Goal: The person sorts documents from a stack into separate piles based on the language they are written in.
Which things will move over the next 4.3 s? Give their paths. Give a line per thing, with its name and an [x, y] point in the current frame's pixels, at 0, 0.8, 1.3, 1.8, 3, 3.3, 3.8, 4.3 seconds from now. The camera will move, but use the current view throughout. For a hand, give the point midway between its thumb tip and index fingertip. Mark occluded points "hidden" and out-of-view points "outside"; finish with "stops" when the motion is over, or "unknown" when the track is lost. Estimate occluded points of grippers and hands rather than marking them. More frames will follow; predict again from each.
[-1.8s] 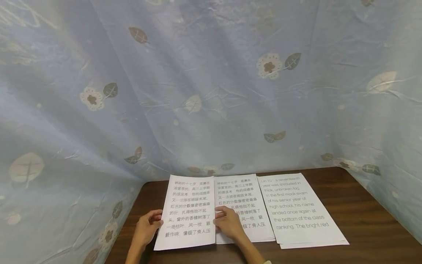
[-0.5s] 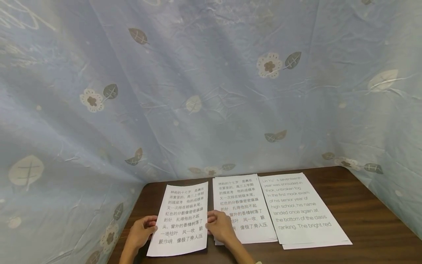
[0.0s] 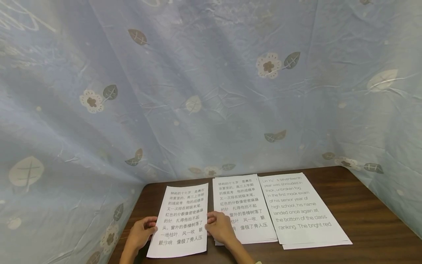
left hand: [157, 223] [161, 217] [187, 210] [206, 204] [215, 207] stops
right hand: [206, 220] [213, 218] [231, 212] [253, 205] [265, 208] stops

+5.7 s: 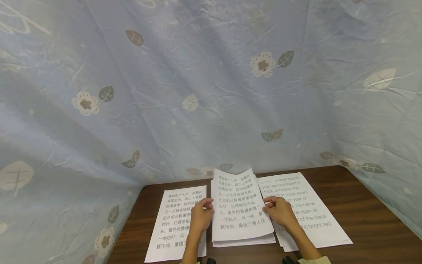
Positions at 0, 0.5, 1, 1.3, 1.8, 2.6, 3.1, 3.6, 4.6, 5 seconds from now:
white sheet with Chinese text: [238, 205] [237, 204] [235, 203] [229, 205] [213, 208] [196, 214] [186, 217] [179, 219] stops
left hand: [213, 204] [211, 203] [209, 204] [202, 205] [187, 210] [170, 215] [160, 220] [155, 223] stops
right hand: [262, 204] [263, 205] [260, 205] [254, 206] [240, 210] [221, 216] [212, 219] [204, 221] stops

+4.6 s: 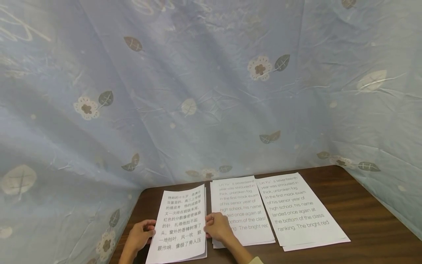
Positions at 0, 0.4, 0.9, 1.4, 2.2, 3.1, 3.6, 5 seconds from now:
left hand: [156, 226] [156, 227] [154, 226] [171, 217] [207, 206] [213, 207] stops
right hand: [205, 223] [206, 225] [207, 224] [220, 219] [248, 210] [261, 205] stops

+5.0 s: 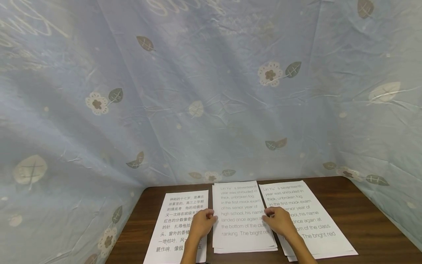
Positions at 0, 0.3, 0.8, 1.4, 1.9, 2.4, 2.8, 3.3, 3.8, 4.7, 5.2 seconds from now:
white sheet with English text: [240, 213] [239, 213] [239, 212] [238, 210] [239, 208] [245, 208] [257, 208] [271, 208] [282, 209] [300, 211] [301, 215]
left hand: [215, 213] [215, 212] [214, 211] [213, 209] [212, 208] [218, 208] [230, 208] [243, 208] [254, 209] [272, 211] [275, 214]
right hand: [262, 214] [261, 212] [262, 213] [263, 211] [263, 210] [269, 209] [282, 210] [297, 210] [310, 212] [328, 213] [329, 216]

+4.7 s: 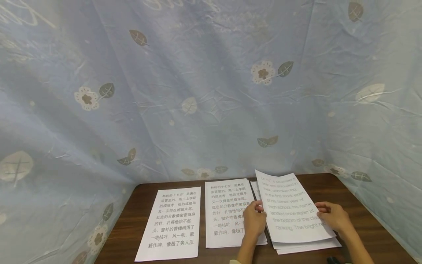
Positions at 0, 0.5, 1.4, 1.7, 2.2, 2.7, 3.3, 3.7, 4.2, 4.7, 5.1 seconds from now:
left hand: [262, 206] [265, 210] [262, 210] [255, 209] [238, 209] [223, 206] [209, 206] [207, 206] [206, 208] stops
right hand: [315, 208] [316, 211] [315, 207] [303, 208] [283, 207] [268, 208] [256, 208] stops

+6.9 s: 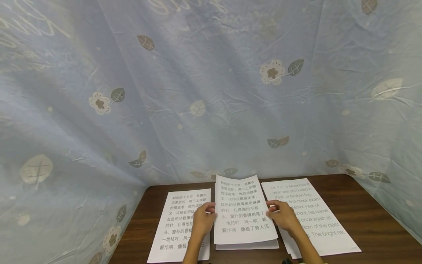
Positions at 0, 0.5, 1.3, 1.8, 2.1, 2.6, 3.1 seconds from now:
white sheet with Chinese text: [241, 209] [240, 210] [222, 214] [212, 218] [206, 218] [195, 222] [187, 224]
left hand: [215, 208] [215, 209] [196, 214] [187, 216] [180, 218] [170, 221] [162, 224]
right hand: [265, 208] [264, 208] [246, 211] [237, 214] [231, 216] [220, 219] [212, 221]

